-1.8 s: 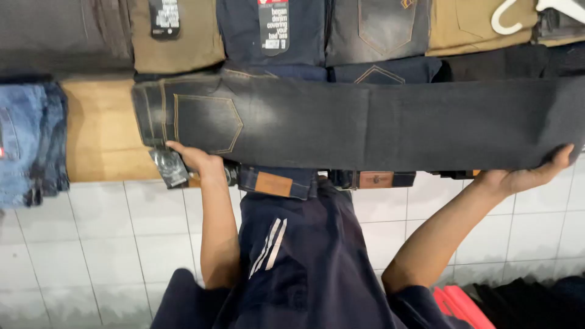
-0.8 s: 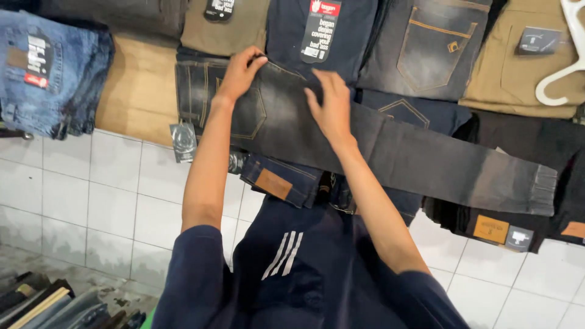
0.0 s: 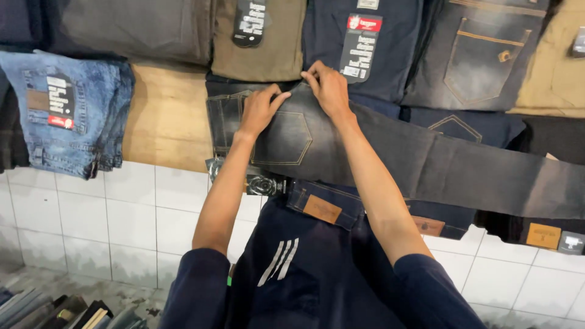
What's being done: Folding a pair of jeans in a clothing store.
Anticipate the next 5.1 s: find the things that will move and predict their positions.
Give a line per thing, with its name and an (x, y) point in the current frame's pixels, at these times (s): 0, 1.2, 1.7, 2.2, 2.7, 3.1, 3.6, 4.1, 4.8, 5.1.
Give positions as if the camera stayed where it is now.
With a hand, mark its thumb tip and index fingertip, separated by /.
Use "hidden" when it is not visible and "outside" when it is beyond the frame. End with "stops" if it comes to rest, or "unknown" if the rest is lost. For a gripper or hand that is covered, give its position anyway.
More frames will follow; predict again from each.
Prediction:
faded dark gray jogger jeans: (388, 154) (381, 150) (390, 151) (405, 156) (405, 160) (421, 164) (410, 163) (411, 163) (412, 159) (402, 150)
left hand: (287, 96)/(279, 99) (333, 136)/(326, 106) (408, 131)/(413, 125) (414, 126)/(417, 126) (429, 121)/(409, 128) (515, 170)/(523, 164) (515, 221)/(545, 190) (477, 216)/(495, 198) (389, 178)/(382, 177) (408, 172)/(408, 154)
right hand: (303, 76)/(310, 79) (467, 159)/(498, 140) (551, 191)/outside outside outside outside (554, 181)/(577, 169) (571, 176)/outside (574, 172)/outside (429, 160)/(421, 143)

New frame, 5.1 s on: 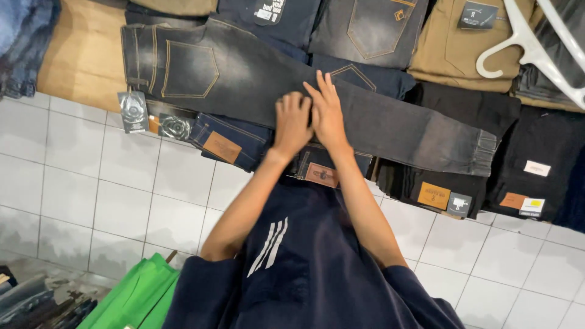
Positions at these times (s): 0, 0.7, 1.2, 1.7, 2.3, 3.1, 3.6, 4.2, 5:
faded dark gray jogger jeans: (297, 94) (296, 100) (300, 101) (283, 103) (298, 107) (314, 119) (330, 119) (317, 109) (274, 92)
left hand: (312, 123)/(309, 102) (268, 92)/(251, 62) (391, 130)/(413, 117) (424, 129)/(421, 115) (429, 132)/(447, 120) (408, 162)/(426, 138) (389, 166)/(407, 133) (347, 153)/(356, 124) (194, 104)/(164, 105)
right hand: (316, 102)/(305, 83) (437, 133)/(454, 118) (428, 175)/(454, 172) (466, 165)/(462, 170) (454, 172)/(501, 186) (440, 138)/(458, 126) (399, 134)/(418, 123) (459, 141)/(485, 133) (246, 121)/(239, 94)

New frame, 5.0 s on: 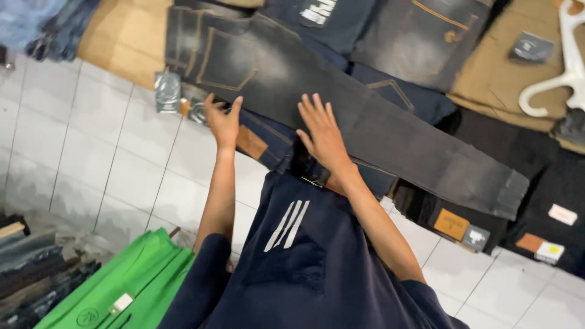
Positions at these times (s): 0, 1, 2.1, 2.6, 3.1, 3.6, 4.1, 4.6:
faded dark gray jogger jeans: (334, 108) (305, 98) (315, 104) (306, 98) (311, 99) (313, 99) (324, 101) (321, 102)
left hand: (242, 99)/(213, 94) (190, 75)/(197, 88) (180, 76)/(189, 90) (190, 41)/(186, 30) (241, 25)/(235, 29) (254, 62)/(252, 31) (264, 63)/(257, 29) (271, 120)/(269, 110)
right hand: (298, 130)/(299, 103) (210, 95)/(207, 84) (250, 22)/(267, 25) (248, 3)/(257, 15) (249, 6)/(256, 13) (250, 75)/(254, 44) (364, 117)/(390, 99) (367, 118)/(378, 101)

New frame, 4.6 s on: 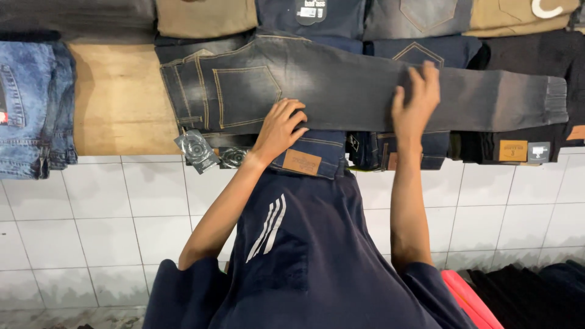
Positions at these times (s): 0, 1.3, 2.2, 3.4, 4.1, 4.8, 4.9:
faded dark gray jogger jeans: (352, 92) (364, 94) (391, 91) (400, 90) (394, 90) (387, 90) (384, 90)
left hand: (308, 130)/(304, 121) (351, 33)/(342, 41) (488, 72)/(480, 62) (480, 114)/(497, 81) (355, 80)/(344, 48) (300, 93)/(282, 70) (290, 96)/(282, 72)
right hand: (398, 89)/(409, 69) (502, 102)/(524, 89) (560, 125)/(544, 127) (501, 93)/(522, 68) (523, 91)/(541, 73) (305, 97)/(294, 75) (294, 100)/(289, 77)

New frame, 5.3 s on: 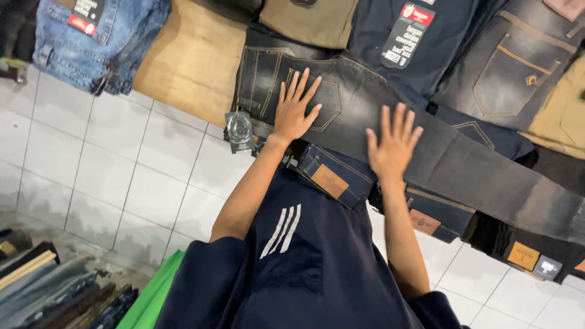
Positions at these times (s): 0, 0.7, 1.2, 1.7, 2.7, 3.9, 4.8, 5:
faded dark gray jogger jeans: (407, 142) (413, 144) (413, 145) (421, 137) (402, 138) (404, 119) (387, 123) (383, 118)
left hand: (320, 106)/(320, 78) (337, 59)/(335, 57) (353, 59)/(342, 56) (376, 105)/(387, 83) (382, 163)/(418, 149) (418, 130)/(400, 113) (402, 123)/(387, 109) (392, 120)/(380, 109)
right hand: (367, 132)/(385, 107) (331, 118)/(345, 94) (332, 118)/(346, 93) (359, 139)/(376, 120) (524, 206)/(510, 194) (454, 181)/(458, 164) (456, 160)/(486, 144) (446, 157)/(473, 142)

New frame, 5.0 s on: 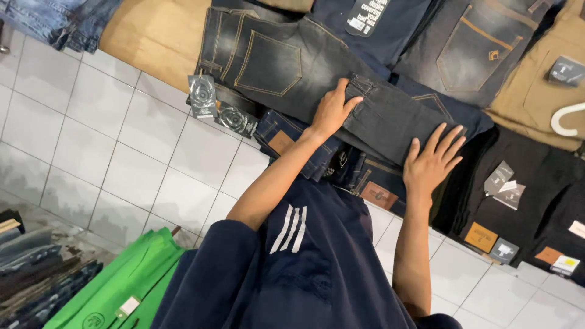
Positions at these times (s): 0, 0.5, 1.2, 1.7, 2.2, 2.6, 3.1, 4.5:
faded dark gray jogger jeans: (352, 96) (346, 97) (340, 96) (342, 97) (355, 101) (360, 102) (370, 101) (379, 110)
left hand: (360, 98)/(350, 86) (353, 92)/(344, 82) (345, 93)/(352, 69) (371, 113)/(386, 81) (462, 131)/(455, 116) (469, 137)/(453, 124) (461, 132)/(449, 123) (478, 141)/(479, 127)
right hand: (414, 140)/(442, 124) (416, 135)/(445, 121) (395, 119)/(413, 96) (411, 141)/(437, 123) (420, 192)/(412, 177) (427, 193)/(417, 180) (446, 187)/(443, 183) (446, 183)/(449, 190)

